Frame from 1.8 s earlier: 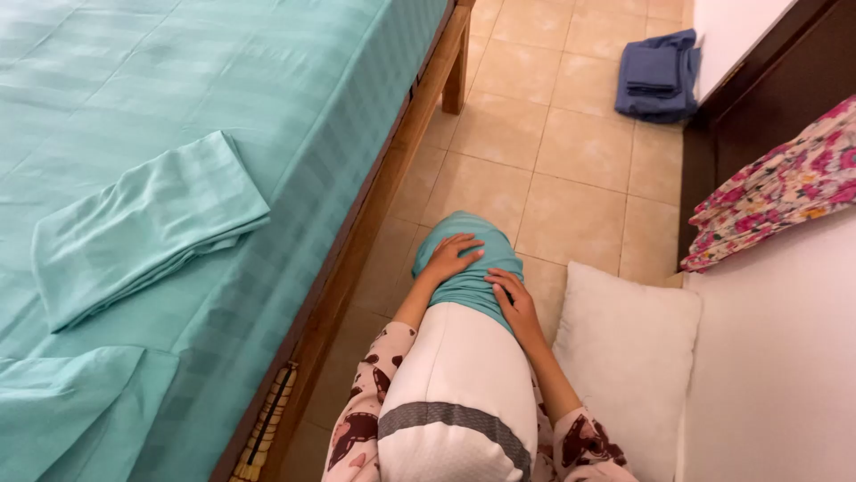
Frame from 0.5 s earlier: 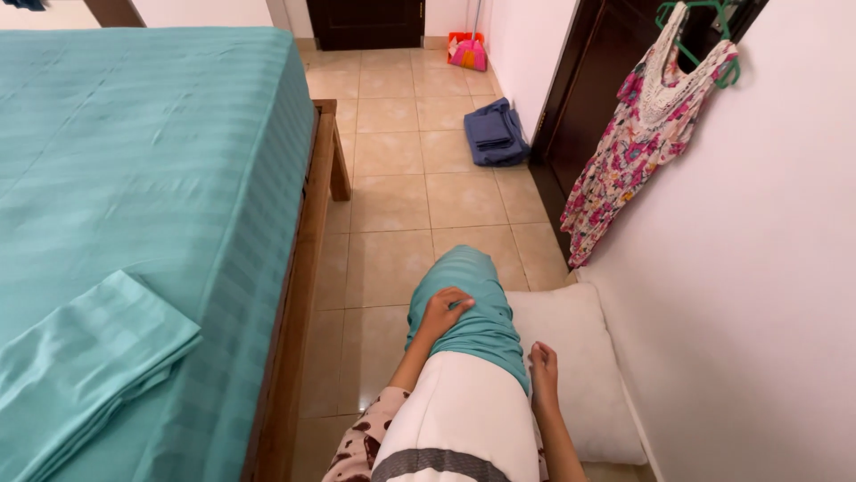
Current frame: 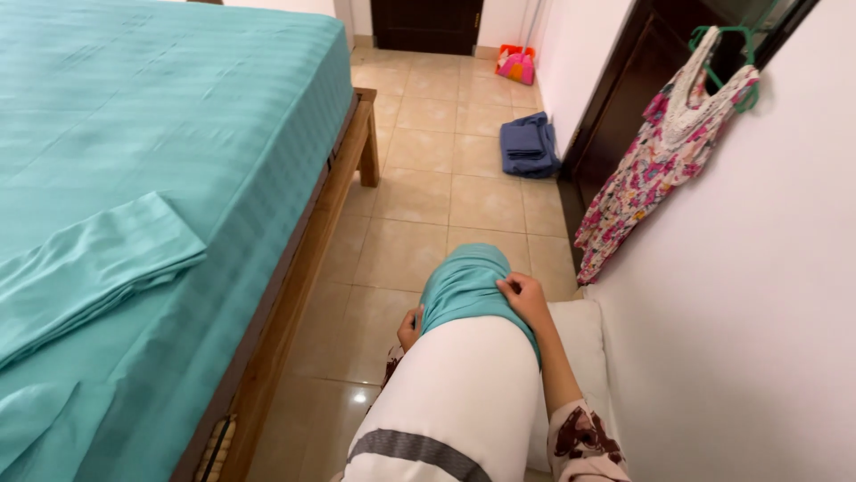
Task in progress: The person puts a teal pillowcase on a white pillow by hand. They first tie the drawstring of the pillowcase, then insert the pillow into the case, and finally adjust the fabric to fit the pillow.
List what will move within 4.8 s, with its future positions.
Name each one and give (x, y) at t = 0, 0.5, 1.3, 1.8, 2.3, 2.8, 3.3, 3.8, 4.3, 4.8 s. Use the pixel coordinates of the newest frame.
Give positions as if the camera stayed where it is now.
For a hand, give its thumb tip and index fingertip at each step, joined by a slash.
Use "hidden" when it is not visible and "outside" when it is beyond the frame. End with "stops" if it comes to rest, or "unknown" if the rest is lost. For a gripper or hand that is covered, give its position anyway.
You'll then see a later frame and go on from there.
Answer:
white bolster pillow with grey stripe: (457, 383) (380, 473) (427, 404) (456, 415) (461, 348) (438, 390) (429, 408) (435, 399) (448, 379) (493, 384)
teal drawstring pillowcase: (472, 287) (441, 329) (479, 315) (484, 307) (481, 263) (449, 294) (451, 301) (455, 300) (461, 291) (491, 297)
left hand: (422, 306)/(424, 308) (398, 320)/(399, 304) (410, 357)/(407, 363) (506, 346)/(504, 343) (455, 285)/(439, 256) (424, 328)/(428, 315) (416, 339)/(427, 321) (414, 375)/(435, 334) (399, 336)/(399, 320) (455, 316)/(456, 315)
right hand: (500, 282)/(506, 290) (406, 412)/(429, 417) (502, 369)/(520, 353) (520, 367)/(538, 360) (515, 282)/(516, 286) (464, 332)/(475, 334) (456, 394)/(459, 370) (452, 383)/(458, 385) (465, 327)/(471, 311) (565, 372)/(552, 371)

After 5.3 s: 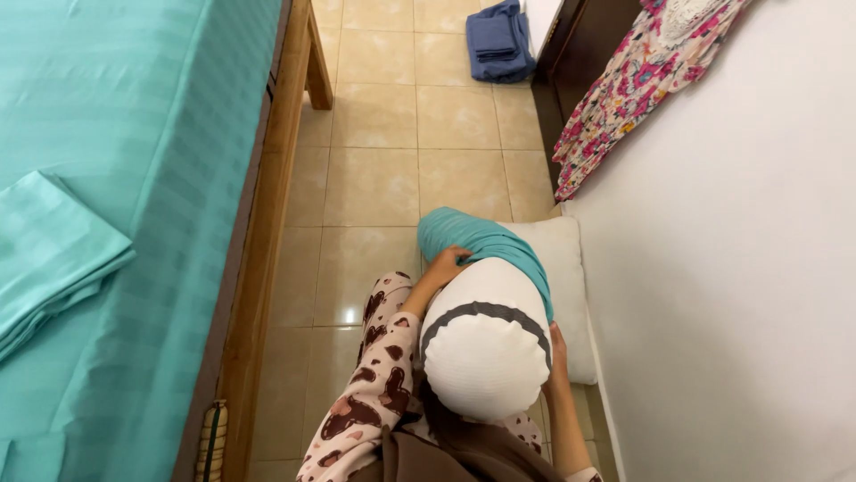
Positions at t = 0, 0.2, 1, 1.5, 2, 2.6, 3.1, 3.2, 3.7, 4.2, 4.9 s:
white bolster pillow with grey stripe: (487, 335) (486, 322) (453, 357) (439, 385) (436, 389) (513, 297) (490, 288) (487, 299) (494, 333) (450, 361) (455, 285)
teal drawstring pillowcase: (481, 241) (487, 235) (436, 255) (434, 280) (435, 281) (450, 229) (459, 211) (458, 218) (449, 241) (441, 255) (451, 213)
left hand: (477, 263)/(473, 254) (469, 252)/(464, 248) (388, 313)/(387, 304) (397, 325)/(394, 302) (385, 344)/(382, 335) (458, 276)/(453, 260) (455, 222)/(439, 219) (444, 245)/(439, 232) (454, 285)/(451, 263) (410, 290)/(419, 272) (410, 232)/(404, 234)
right hand: (555, 329)/(546, 318) (545, 303)/(534, 303) (499, 306)/(500, 295) (486, 354)/(493, 359) (461, 383)/(469, 338) (533, 327)/(537, 316) (517, 361)/(520, 346) (537, 354)/(536, 343) (467, 242)/(465, 228) (473, 288)/(468, 266) (513, 255)/(511, 236)

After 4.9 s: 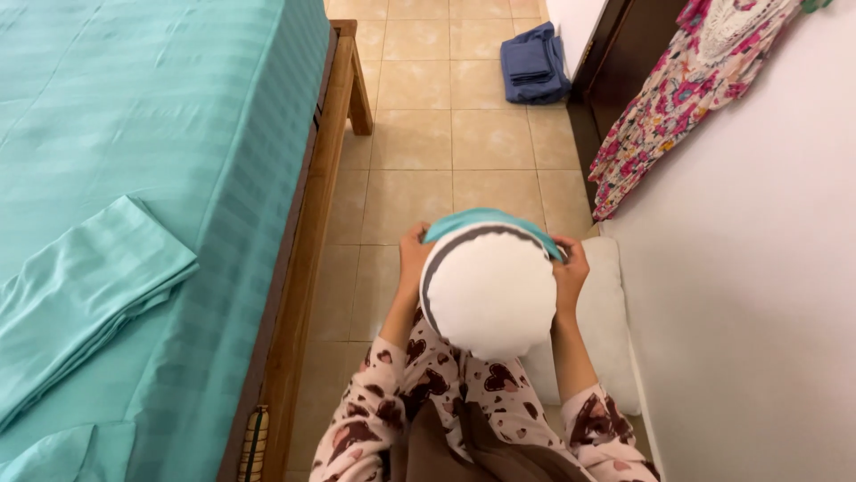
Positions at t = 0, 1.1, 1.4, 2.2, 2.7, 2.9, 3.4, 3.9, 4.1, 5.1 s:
white bolster pillow with grey stripe: (490, 289) (510, 371) (515, 360) (496, 362) (493, 329) (491, 361) (502, 342) (479, 344) (464, 346) (481, 369)
teal drawstring pillowcase: (487, 218) (463, 260) (462, 261) (475, 267) (470, 256) (477, 282) (484, 271) (484, 286) (468, 277) (458, 267)
left hand: (446, 236)/(441, 238) (470, 321)/(471, 304) (471, 311)/(465, 299) (415, 318)/(415, 304) (426, 310)/(421, 292) (416, 352)/(414, 327) (440, 375)/(443, 349) (434, 322)/(403, 289) (421, 312)/(401, 282) (469, 315)/(456, 302)
right hand: (549, 260)/(548, 242) (482, 348)/(471, 314) (523, 280)/(515, 261) (567, 329)/(571, 315) (542, 274)/(550, 263) (553, 317)/(551, 295) (573, 365)/(575, 322) (561, 333)/(573, 312) (510, 342)/(519, 312) (468, 330)/(466, 293)

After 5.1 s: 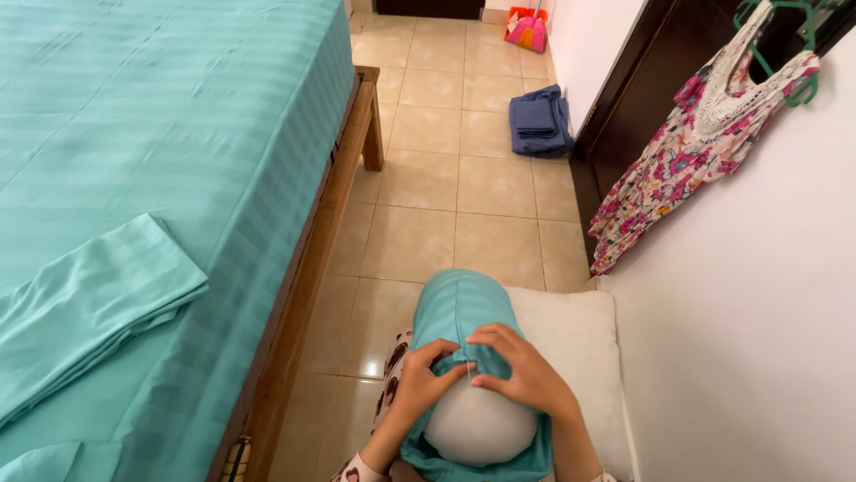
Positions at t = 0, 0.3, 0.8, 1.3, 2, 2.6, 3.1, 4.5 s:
white bolster pillow with grey stripe: (481, 423) (469, 419) (471, 432) (469, 439) (472, 422) (476, 416) (480, 422) (456, 442)
teal drawstring pillowcase: (463, 316) (460, 318) (461, 320) (463, 320) (460, 347) (463, 347) (455, 376) (452, 395)
left hand: (471, 366)/(459, 352) (455, 352)/(450, 342) (457, 359)/(453, 347) (456, 341)/(455, 331) (459, 316)/(467, 315) (463, 335)/(472, 334) (480, 362)/(486, 358) (456, 336)/(457, 339)
right hand: (471, 380)/(470, 343) (465, 358)/(456, 345) (483, 357)/(455, 345) (474, 355)/(453, 347) (474, 327)/(460, 331) (483, 314)/(456, 324) (495, 321)/(482, 331) (472, 428)/(467, 407)

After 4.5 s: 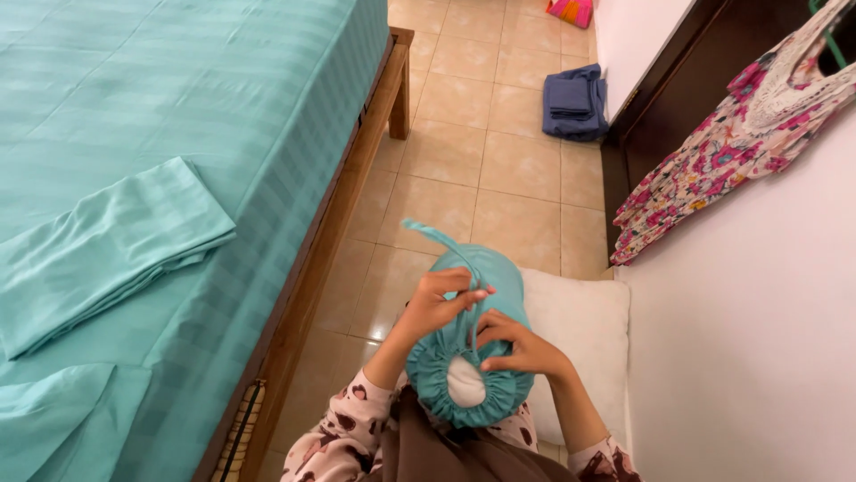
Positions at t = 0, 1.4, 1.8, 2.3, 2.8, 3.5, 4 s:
white bolster pillow with grey stripe: (465, 383) (486, 346) (481, 345) (476, 339) (474, 344) (479, 342) (470, 343)
teal drawstring pillowcase: (465, 340) (480, 319) (478, 308) (475, 302) (473, 298) (471, 379) (466, 379)
left hand: (476, 285)/(476, 288) (484, 305)/(496, 319) (481, 304)/(488, 313) (467, 299)/(462, 299) (481, 320)/(474, 309) (471, 299)/(462, 296) (477, 309)/(479, 298)
right hand: (482, 373)/(479, 354) (484, 264)/(481, 268) (499, 276)/(502, 275) (486, 312)/(493, 306) (493, 309)/(495, 308) (512, 298)/(522, 302) (512, 304)/(518, 304)

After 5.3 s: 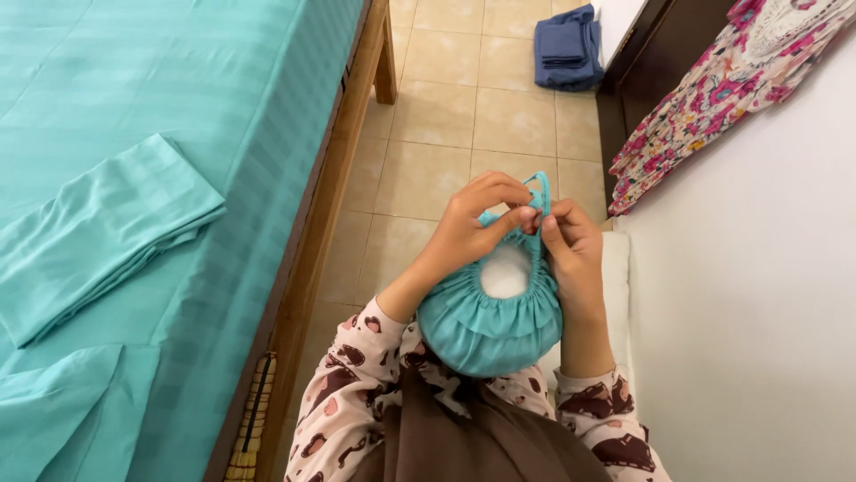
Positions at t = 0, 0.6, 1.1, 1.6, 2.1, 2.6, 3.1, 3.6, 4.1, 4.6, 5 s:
white bolster pillow with grey stripe: (504, 272) (505, 258) (494, 275) (497, 281) (488, 282) (489, 296) (495, 296) (490, 294) (500, 297) stops
teal drawstring pillowcase: (491, 311) (486, 283) (486, 302) (491, 310) (485, 311) (483, 322) (485, 324) (485, 322) (490, 326) stops
left hand: (527, 214)/(525, 204) (415, 181)/(431, 196) (399, 206)/(416, 218) (454, 232)/(440, 204) (473, 206)/(449, 149) (510, 246)/(504, 225) (519, 251)/(530, 236) (497, 236)/(513, 226) (506, 244)/(521, 236) (508, 255)/(512, 218) (504, 236)/(498, 231)
right hand: (547, 217)/(540, 220) (605, 226)/(593, 238) (646, 277)/(631, 283) (655, 269)/(653, 216) (559, 235)/(599, 183) (518, 245)/(510, 219) (566, 225)/(551, 219) (543, 247)/(564, 190) (529, 225)/(537, 208) (521, 246)/(525, 240) (524, 248)/(527, 213)

